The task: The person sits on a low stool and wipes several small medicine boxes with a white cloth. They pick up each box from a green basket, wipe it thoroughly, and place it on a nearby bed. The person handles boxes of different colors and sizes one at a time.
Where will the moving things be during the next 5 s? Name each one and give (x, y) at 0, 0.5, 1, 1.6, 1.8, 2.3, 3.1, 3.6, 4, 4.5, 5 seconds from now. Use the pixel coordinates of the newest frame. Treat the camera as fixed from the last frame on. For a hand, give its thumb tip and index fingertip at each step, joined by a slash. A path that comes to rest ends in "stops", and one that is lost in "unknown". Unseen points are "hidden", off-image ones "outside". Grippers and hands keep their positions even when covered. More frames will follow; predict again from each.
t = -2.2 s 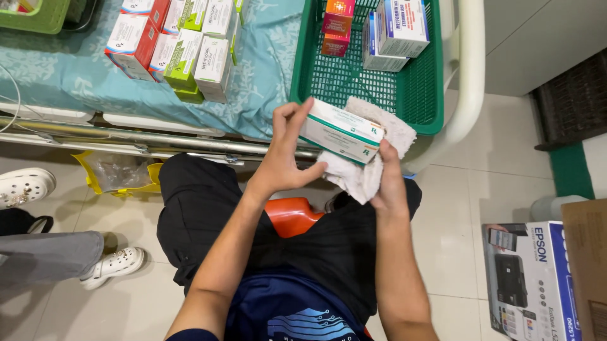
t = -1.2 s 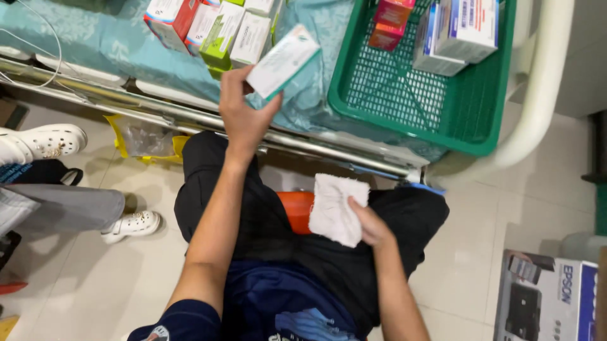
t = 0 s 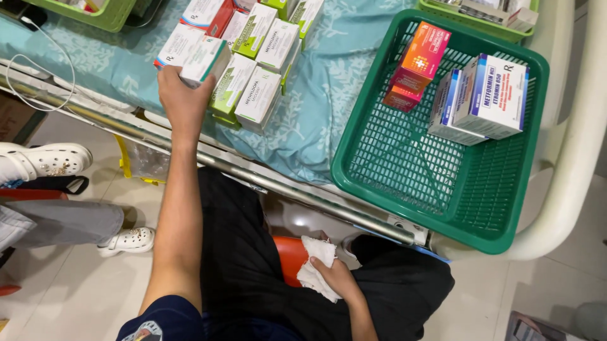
white medicine box with teal stripe: (205, 61) (322, 32) (331, 29) (328, 35) (328, 29) stops
white cloth: (318, 267) (317, 269) (312, 267) (312, 269) (311, 265) (345, 253) (385, 313) (423, 311) (416, 307) (438, 283) (355, 287)
pink and orange medicine box: (423, 55) (423, 55) (423, 55) (423, 55) (423, 52) (451, 81) (400, 283) (377, 304) (380, 285) (392, 275) (388, 247)
left hand: (208, 78)/(185, 73) (321, 59)/(293, 41) (330, 64)/(328, 33) (364, 30)/(360, 15) (439, 65)/(416, 40) (438, 113)/(429, 56) outside/(423, 276) outside/(394, 237) (362, 335)/(387, 219) (371, 318)/(395, 207) (345, 306)/(389, 208)
right hand: (315, 262)/(316, 271) (314, 263)/(315, 269) (310, 261)/(314, 273) (308, 262)/(313, 273) (323, 255)/(314, 261) (358, 246)/(349, 245) (441, 277)/(415, 242) outside/(428, 267) outside/(437, 293) (416, 328)/(452, 263) (334, 321)/(323, 283)

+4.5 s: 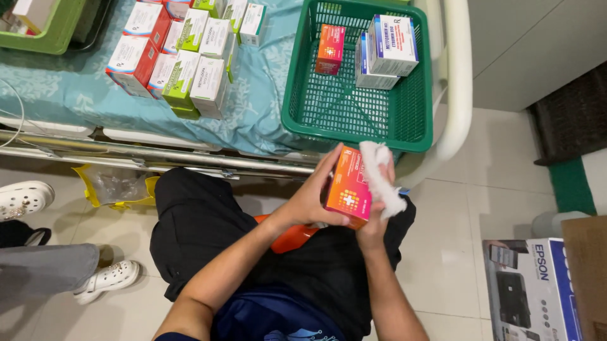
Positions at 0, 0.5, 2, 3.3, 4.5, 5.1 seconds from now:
white cloth: (381, 178) (327, 209) (322, 161) (367, 119) (367, 140) (372, 130)
pink and orange medicine box: (350, 186) (339, 162) (317, 126) (338, 165) (330, 139) (327, 152)
left hand: (346, 227)/(341, 143) (324, 226)/(334, 139) (327, 176)/(290, 103) (339, 211)/(323, 124) (338, 196)/(305, 112) (323, 177)/(321, 125)
right hand: (374, 211)/(389, 164) (319, 241)/(302, 214) (297, 185)/(302, 161) (370, 121)/(350, 126) (373, 140)/(363, 133) (376, 140)/(377, 133)

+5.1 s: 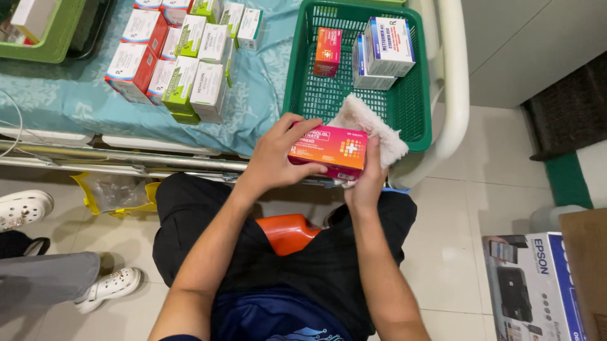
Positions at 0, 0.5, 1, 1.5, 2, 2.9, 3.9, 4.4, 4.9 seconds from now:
white cloth: (372, 128) (388, 136) (353, 142) (358, 100) (366, 114) (369, 135) (370, 113) (339, 145) (336, 144)
pink and orange medicine box: (328, 151) (342, 152) (321, 143) (336, 143) (349, 168) (333, 156) (341, 150) (320, 166) (319, 171)
left hand: (325, 176)/(321, 124) (341, 197)/(329, 129) (336, 187)/(318, 108) (349, 188)/(331, 109) (352, 210)/(344, 134) (342, 202)/(333, 129) (349, 201)/(341, 129) (334, 196)/(320, 115) (334, 191)/(316, 118)
right hand: (376, 137)/(377, 130) (375, 135)/(380, 119) (344, 167)/(360, 135) (382, 118)/(354, 109) (403, 131)/(367, 123) (363, 134)/(363, 120) (375, 125)/(363, 117) (335, 164)/(337, 130) (313, 172)/(322, 124)

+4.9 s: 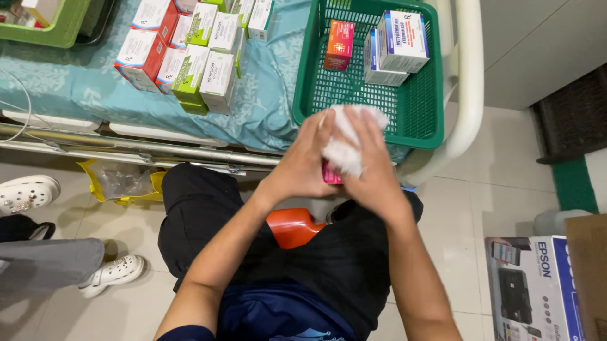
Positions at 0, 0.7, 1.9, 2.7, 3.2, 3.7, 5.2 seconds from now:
white cloth: (351, 138) (389, 135) (390, 137) (375, 152) (370, 154) (361, 153) (370, 151)
pink and orange medicine box: (332, 166) (346, 112) (346, 161) (347, 128) (266, 91) (275, 120) (266, 64)
left hand: (345, 186)/(333, 110) (351, 179)/(322, 95) (343, 210)/(337, 120) (360, 167)/(332, 99) (290, 129)/(256, 77) (296, 158)/(260, 114) (272, 91)/(272, 64)
right hand: (326, 166)/(338, 117) (394, 133)/(372, 124) (375, 144)/(393, 126) (392, 139)/(356, 133) (377, 153)/(387, 148) (362, 153)/(376, 150) (387, 155)/(395, 143)

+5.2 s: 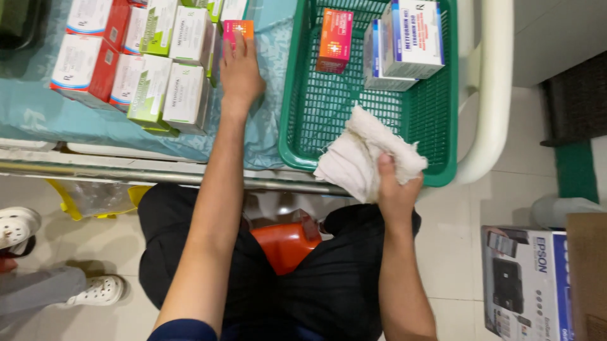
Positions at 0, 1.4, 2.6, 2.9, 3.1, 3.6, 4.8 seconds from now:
white cloth: (367, 154) (332, 224) (370, 213) (332, 239) (346, 185) (346, 139) (344, 172)
pink and orange medicine box: (238, 36) (219, 32) stops
pink and orange medicine box: (335, 40) (385, 97) (346, 253) (336, 176) (333, 214) (331, 172) (322, 113)
left hand: (249, 68)/(246, 32) (376, 139)/(378, 79) (341, 291)/(357, 205) (327, 247)/(320, 147) (341, 254)/(335, 154) (343, 197)/(317, 101) (342, 169)/(281, 68)
right hand: (387, 161)/(397, 144) (365, 219)/(345, 208) (351, 265)/(341, 208) (316, 291)/(302, 243) (333, 243)/(321, 184) (332, 187)/(330, 134) (353, 145)/(336, 129)

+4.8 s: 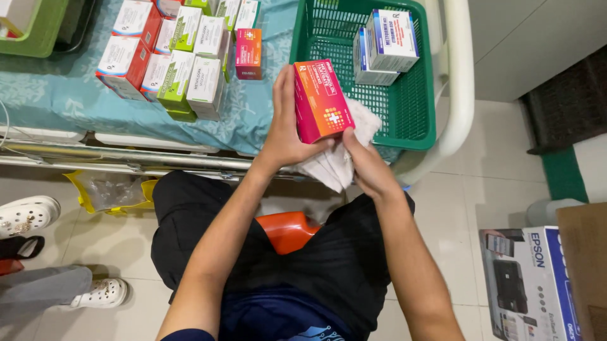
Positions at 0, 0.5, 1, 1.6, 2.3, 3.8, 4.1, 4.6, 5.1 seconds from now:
white cloth: (341, 152) (380, 87) (380, 102) (372, 113) (342, 132) (325, 176) (338, 180) (342, 166) (378, 143)
pink and orange medicine box: (322, 99) (345, 114) (331, 118) (331, 111) (316, 153) (322, 122) (333, 128) (317, 117) (316, 130)
left hand: (339, 143)/(292, 66) (347, 158)/(326, 104) (326, 157)/(304, 112) (326, 130)/(310, 87) (325, 165)/(324, 118) (337, 167)/(308, 105) (336, 185)/(306, 106) (341, 151)/(291, 102) (327, 174)/(281, 101)
right hand: (347, 124)/(334, 121) (372, 89)/(359, 93) (396, 103)/(370, 80) (360, 123)/(373, 89) (313, 156)/(311, 127) (371, 131)/(343, 123) (369, 134)/(341, 128) (363, 146)/(338, 139) (365, 169)/(370, 155)

